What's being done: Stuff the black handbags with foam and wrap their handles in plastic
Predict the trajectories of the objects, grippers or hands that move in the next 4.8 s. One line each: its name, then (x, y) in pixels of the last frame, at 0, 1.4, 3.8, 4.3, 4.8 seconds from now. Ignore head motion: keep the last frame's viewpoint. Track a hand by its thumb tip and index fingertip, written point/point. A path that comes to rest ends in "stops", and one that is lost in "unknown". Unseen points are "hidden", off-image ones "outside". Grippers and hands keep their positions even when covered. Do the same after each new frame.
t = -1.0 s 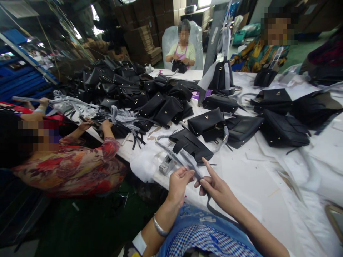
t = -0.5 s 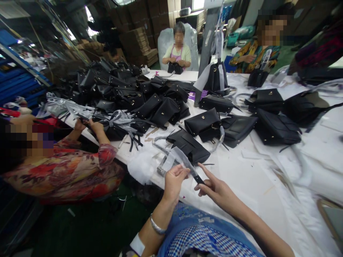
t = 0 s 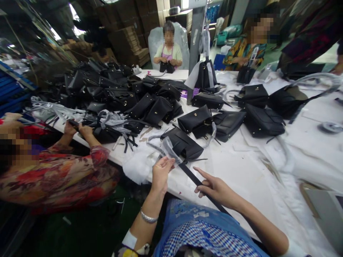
black strap in clear plastic sleeve: (185, 168) (197, 169) (171, 143) (143, 127) (105, 118)
left hand: (178, 160)/(175, 157) (187, 162)/(182, 164) (186, 150)/(200, 150) (135, 112)/(141, 115) (107, 121)/(109, 121)
right hand: (197, 185)/(193, 165) (209, 177)/(203, 160) unknown

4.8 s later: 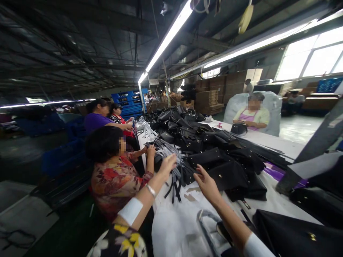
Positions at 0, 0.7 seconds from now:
black handbag with gold clasp: (236, 239) outside
left hand: (176, 165)/(177, 164) (230, 234)/(235, 238)
right hand: (196, 174)/(196, 166) outside

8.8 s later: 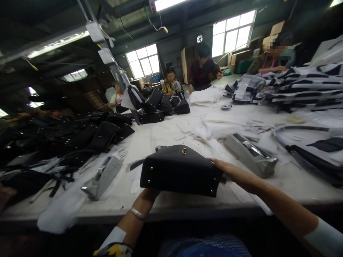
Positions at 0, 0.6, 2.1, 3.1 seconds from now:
black handbag with gold clasp: (181, 170) (178, 183) (179, 182) (181, 182)
right hand: (213, 160)/(205, 161) (197, 196)/(186, 176) (179, 182)/(183, 184) (212, 144)/(212, 145)

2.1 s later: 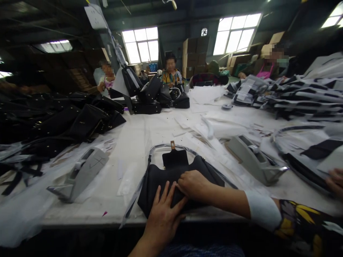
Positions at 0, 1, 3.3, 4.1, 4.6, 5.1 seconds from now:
white foam sheet: hidden (234, 129) (226, 129) (224, 128) (221, 122) (203, 104)
right hand: (177, 186)/(182, 188) (215, 145)/(214, 146) (226, 119)/(227, 117) (225, 120)/(226, 120) (224, 121)/(226, 120) (214, 112)/(215, 111)

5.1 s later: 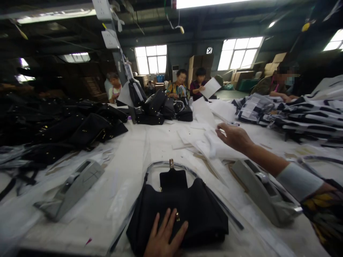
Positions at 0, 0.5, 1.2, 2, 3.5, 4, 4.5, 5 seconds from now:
black handbag with gold clasp: (178, 213) (174, 211) (173, 215) (174, 213) (175, 212) (174, 199) (174, 205) (173, 202)
white foam sheet: (206, 123) (174, 205) (175, 210) (177, 208) (177, 212) (175, 199) (175, 205) (174, 202)
left hand: (172, 242)/(188, 224) (177, 250)/(185, 230) outside/(181, 247) (176, 231)/(175, 207) (170, 234)/(173, 210) (168, 194)/(168, 188) (169, 203)/(165, 195) (169, 204)/(167, 193)
right hand: (217, 133)/(218, 131) (193, 243)/(172, 223) (185, 248)/(168, 226) (188, 222)/(176, 217) (196, 226)/(179, 211) (184, 192)/(181, 187) (183, 194)/(183, 192) (183, 193)/(184, 195)

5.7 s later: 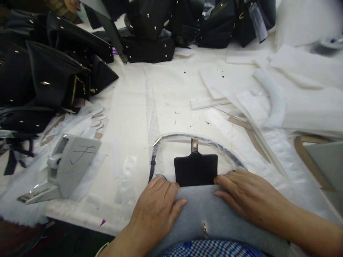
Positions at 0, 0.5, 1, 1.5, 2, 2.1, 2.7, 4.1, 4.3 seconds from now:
black handbag with gold clasp: (199, 214) (200, 213) (203, 218) (204, 218) (204, 243) (205, 242) (204, 239) (205, 245) (205, 243)
white foam sheet: (200, 216) (203, 215) (207, 223) (213, 225) (215, 251) (215, 252) (212, 248) (211, 245) (212, 244)
left hand: (185, 200)/(181, 192) (189, 196)/(180, 184) (202, 231)/(198, 203) outside/(207, 212) outside/(208, 218) outside/(208, 219) outside/(209, 249) outside/(212, 254) outside/(211, 252)
right hand: (216, 193)/(221, 194) (214, 187)/(223, 189) (213, 186)/(221, 189) (212, 181)/(216, 175) (220, 228)/(199, 227) (224, 239)/(202, 242) (217, 251)/(200, 242) (274, 119)/(285, 113) (272, 119)/(282, 113)

